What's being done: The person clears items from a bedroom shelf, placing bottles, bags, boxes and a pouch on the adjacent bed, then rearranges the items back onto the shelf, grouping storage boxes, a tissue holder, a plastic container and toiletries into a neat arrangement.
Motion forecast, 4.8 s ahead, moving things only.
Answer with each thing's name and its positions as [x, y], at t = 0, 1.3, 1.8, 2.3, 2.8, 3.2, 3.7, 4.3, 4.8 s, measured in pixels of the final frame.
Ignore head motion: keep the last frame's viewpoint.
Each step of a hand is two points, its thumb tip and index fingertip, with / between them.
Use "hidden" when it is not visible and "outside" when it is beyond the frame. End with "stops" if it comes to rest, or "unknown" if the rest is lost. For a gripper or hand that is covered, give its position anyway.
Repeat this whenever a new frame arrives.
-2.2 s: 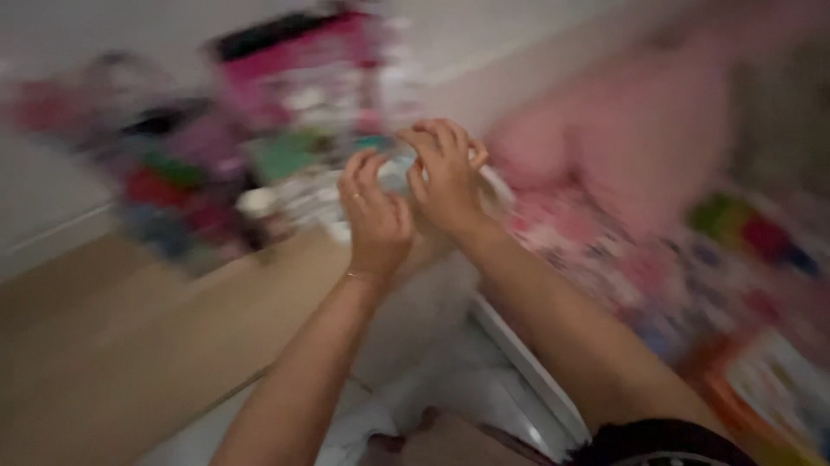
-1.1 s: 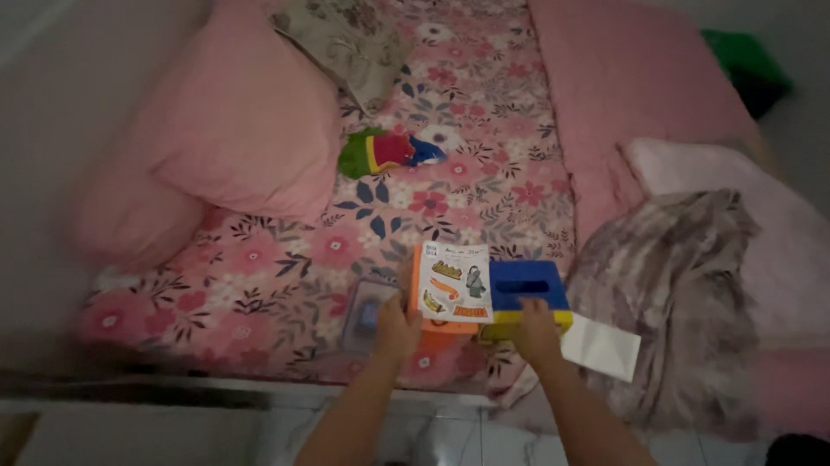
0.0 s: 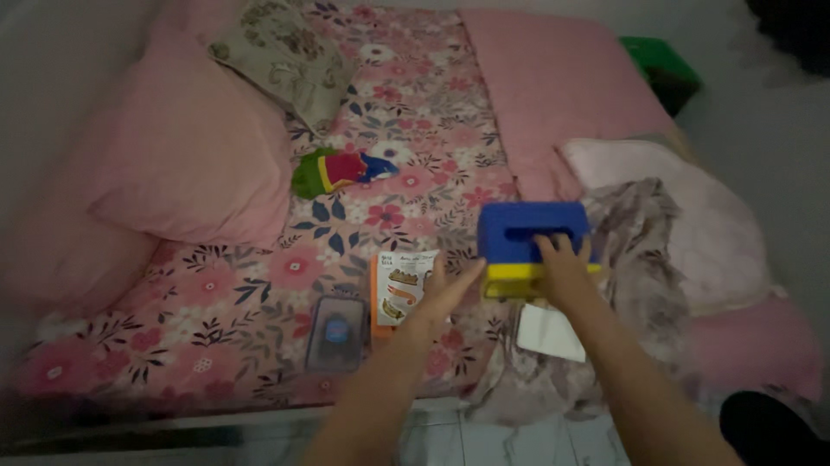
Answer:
blue and yellow TV-shaped tissue holder: [534, 249] [77, 395] hidden hidden hidden hidden hidden hidden hidden
left hand: [480, 264]/[440, 247] [4, 393]/[1, 359] unknown
right hand: [533, 287]/[536, 241] [160, 237]/[157, 240] outside outside outside outside outside outside [421, 312]/[416, 296]

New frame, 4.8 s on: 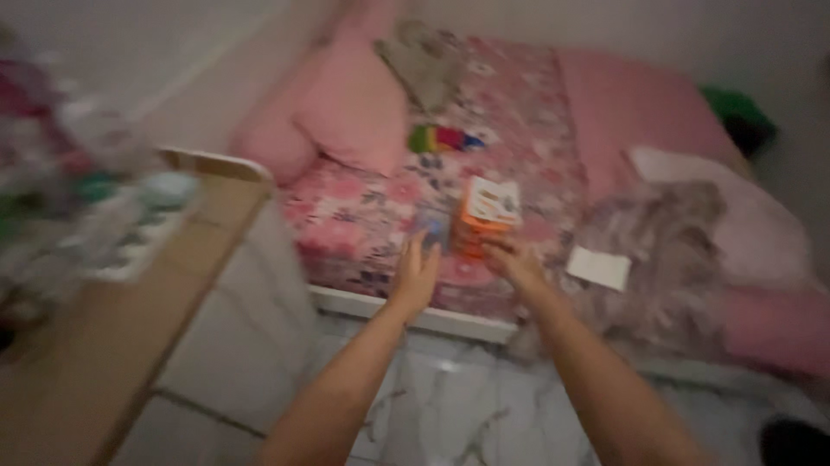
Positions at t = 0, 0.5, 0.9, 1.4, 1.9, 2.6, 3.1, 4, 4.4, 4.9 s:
orange mini drawer unit: [482, 230] [482, 230] [482, 230] [480, 256] [492, 248] [385, 172] [116, 329] outside outside outside
white sticker sheet: [493, 201] [493, 201] [493, 201] [486, 211] [495, 201] [364, 112] outside outside outside outside
left hand: [437, 252]/[426, 232] [460, 252]/[456, 249] [448, 256]/[441, 247] [444, 269]/[453, 274] [453, 258]/[461, 256] [321, 144]/[337, 143] outside/[0, 285] outside outside outside
right hand: [488, 248]/[486, 240] [525, 282]/[521, 274] [511, 268]/[527, 267] [488, 283]/[480, 283] [495, 263]/[491, 271] [374, 140]/[369, 144] [72, 236]/[70, 244] outside outside outside

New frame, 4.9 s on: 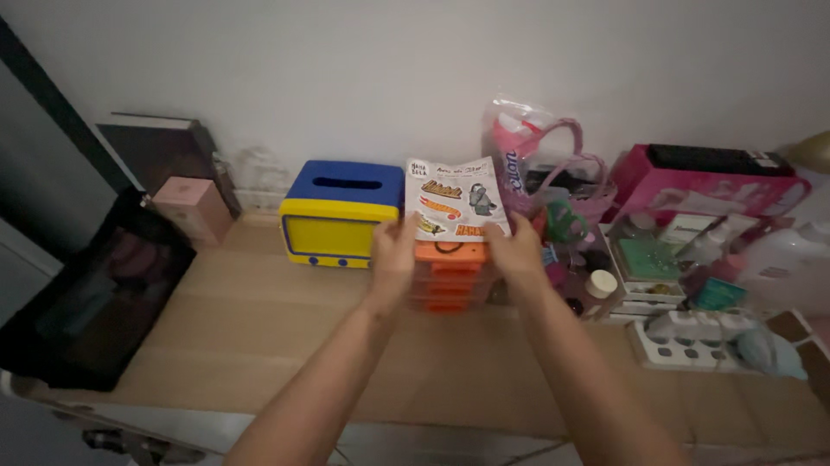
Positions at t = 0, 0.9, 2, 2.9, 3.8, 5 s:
orange mini drawer unit: [450, 260] [451, 246] [465, 224] stops
white sticker sheet: [454, 199] [456, 189] [203, 126] [252, 179] [159, 169] [159, 169]
dark bracelet loop: [449, 245] [449, 245] [449, 245] [449, 245] [449, 245] [492, 216]
left hand: [421, 217]/[407, 219] [448, 248]/[421, 195] [195, 179]/[180, 162] [244, 204]/[243, 203] [141, 140]/[111, 106] [465, 252]/[475, 235]
right hand: [489, 225]/[511, 211] [506, 212]/[511, 203] [290, 151]/[295, 144] [318, 180]/[326, 175] [320, 199]/[315, 174] [528, 206]/[531, 200]

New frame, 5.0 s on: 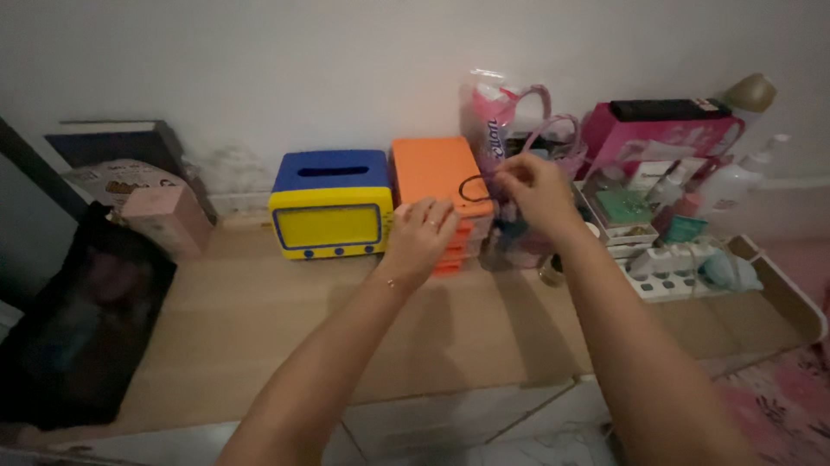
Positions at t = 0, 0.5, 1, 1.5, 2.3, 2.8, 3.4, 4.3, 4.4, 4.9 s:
clear plastic container with blue-rimmed lid: hidden hidden hidden hidden outside outside outside outside outside [786, 433]
dark bracelet loop: [476, 188] [453, 220] hidden hidden hidden hidden hidden hidden hidden hidden
left hand: [447, 231]/[455, 212] [439, 250]/[448, 229] [440, 248]/[451, 234] [439, 232]/[439, 198] [280, 199]/[260, 195] [287, 188]/[278, 182] outside/[769, 447] outside outside [730, 435]/[704, 397]
right hand: [499, 178]/[501, 173] [462, 214]/[468, 208] [467, 206]/[466, 199] [469, 235]/[470, 226] outside outside outside outside outside [772, 433]/[783, 424]

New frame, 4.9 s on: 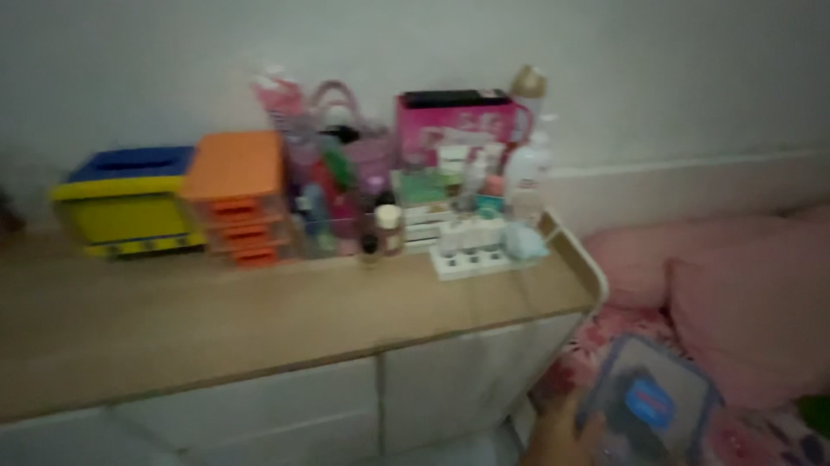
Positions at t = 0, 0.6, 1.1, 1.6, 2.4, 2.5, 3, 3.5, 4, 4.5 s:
clear plastic container with blue-rimmed lid: [647, 405] [316, 328] [192, 273] [225, 169] [201, 167] [200, 169] [173, 147] stops
left hand: [602, 414]/[583, 380] [291, 375]/[276, 320] [179, 329]/[193, 228] [225, 206]/[196, 150] [206, 199]/[159, 141] [204, 196]/[143, 135] [257, 302]/[257, 287] [270, 346]/[256, 310] [272, 339]/[264, 306] [271, 338]/[260, 307]
right hand: [653, 410]/[666, 402] [406, 329]/[397, 319] [299, 225]/[290, 235] [304, 150]/[293, 150] [299, 139]/[291, 154] [301, 143]/[299, 161] [310, 257]/[304, 240] [327, 334]/[336, 300] stops

